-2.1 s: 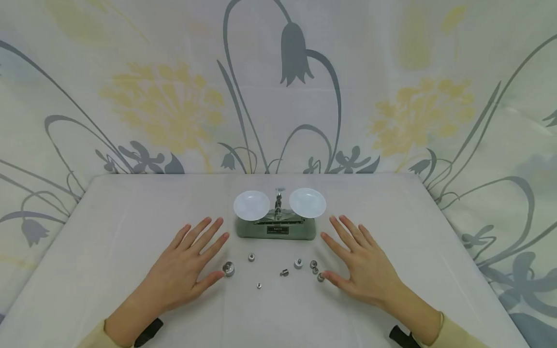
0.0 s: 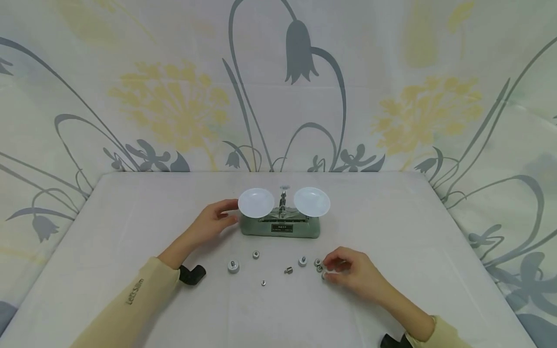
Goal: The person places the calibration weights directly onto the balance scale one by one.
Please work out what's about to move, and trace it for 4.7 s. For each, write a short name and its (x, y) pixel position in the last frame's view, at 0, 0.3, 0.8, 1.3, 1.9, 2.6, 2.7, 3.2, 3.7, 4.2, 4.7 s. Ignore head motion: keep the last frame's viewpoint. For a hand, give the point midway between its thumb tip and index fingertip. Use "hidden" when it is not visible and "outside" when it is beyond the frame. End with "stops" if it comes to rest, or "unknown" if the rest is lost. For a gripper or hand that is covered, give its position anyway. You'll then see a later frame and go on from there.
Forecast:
small steel calibration weight: (325, 276) (325, 275) (325, 276) (325, 277) (332, 264) (341, 232) (341, 229) (336, 214) (331, 203) (324, 199) (318, 195)
left hand: (243, 210) (249, 212) (251, 217) stops
right hand: (325, 269) (325, 274) (325, 277) (326, 277) (333, 263) (343, 233) (343, 231) (338, 215) (332, 205) (324, 202) (320, 198)

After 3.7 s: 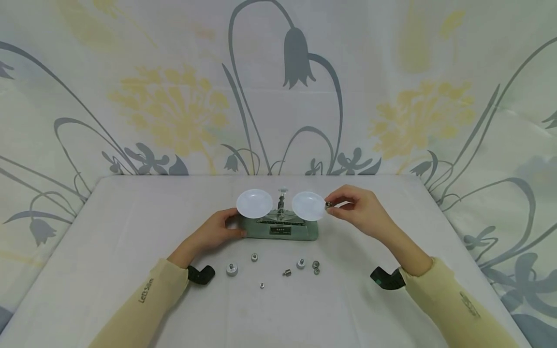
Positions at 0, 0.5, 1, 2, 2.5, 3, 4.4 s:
small steel calibration weight: (328, 205) (321, 201) (316, 197) (308, 201) stops
right hand: (329, 207) (322, 204) (318, 200) (310, 204) (310, 202) (319, 199) (343, 226)

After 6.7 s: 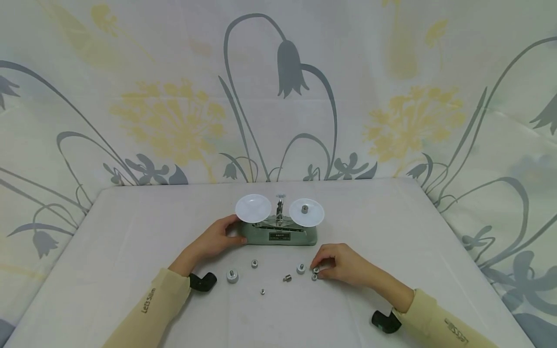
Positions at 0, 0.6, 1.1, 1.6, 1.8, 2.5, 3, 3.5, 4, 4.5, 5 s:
small steel calibration weight: (316, 271) (319, 268) (322, 264) (326, 254) (327, 248) (329, 230) (327, 220) (322, 214) (318, 211) (313, 212) (312, 214)
right hand: (316, 271) (319, 269) (323, 263) (327, 254) (328, 249) (331, 232) (328, 221) (323, 216) (320, 213) (317, 213) (315, 214)

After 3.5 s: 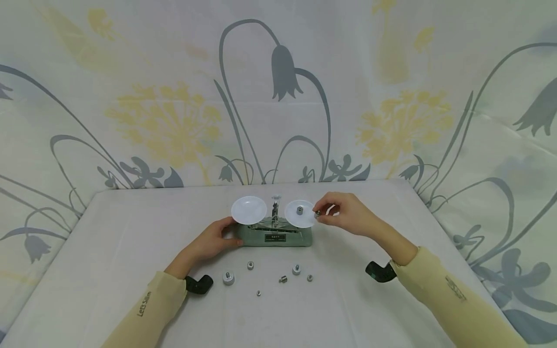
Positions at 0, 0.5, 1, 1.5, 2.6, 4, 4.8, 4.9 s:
right hand: (318, 216) (315, 213) (312, 214) (310, 215) (315, 218) (315, 250) (312, 271) (311, 275)

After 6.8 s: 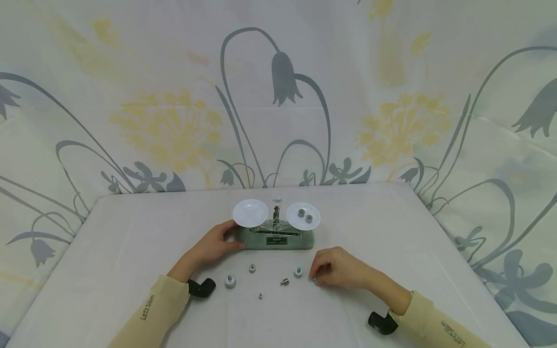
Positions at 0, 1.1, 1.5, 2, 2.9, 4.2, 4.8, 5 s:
smaller steel calibration weight: (313, 279) (326, 253) (330, 243) (332, 229) (325, 214) (308, 211) stops
right hand: (315, 279) (327, 255) (332, 243) (334, 231) (326, 215) (310, 212) stops

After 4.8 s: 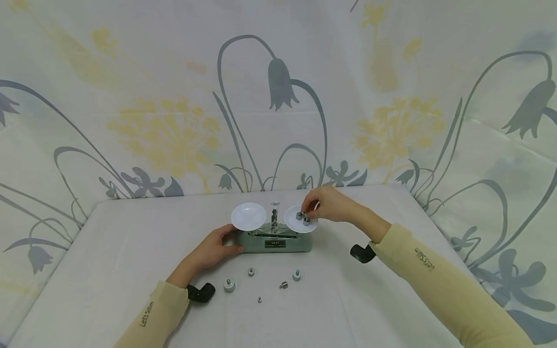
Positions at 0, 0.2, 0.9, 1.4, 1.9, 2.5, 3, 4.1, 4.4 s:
right hand: (307, 215) (307, 215) (314, 212) (321, 215) (325, 226) (321, 239) (315, 250) (298, 275) (297, 276)

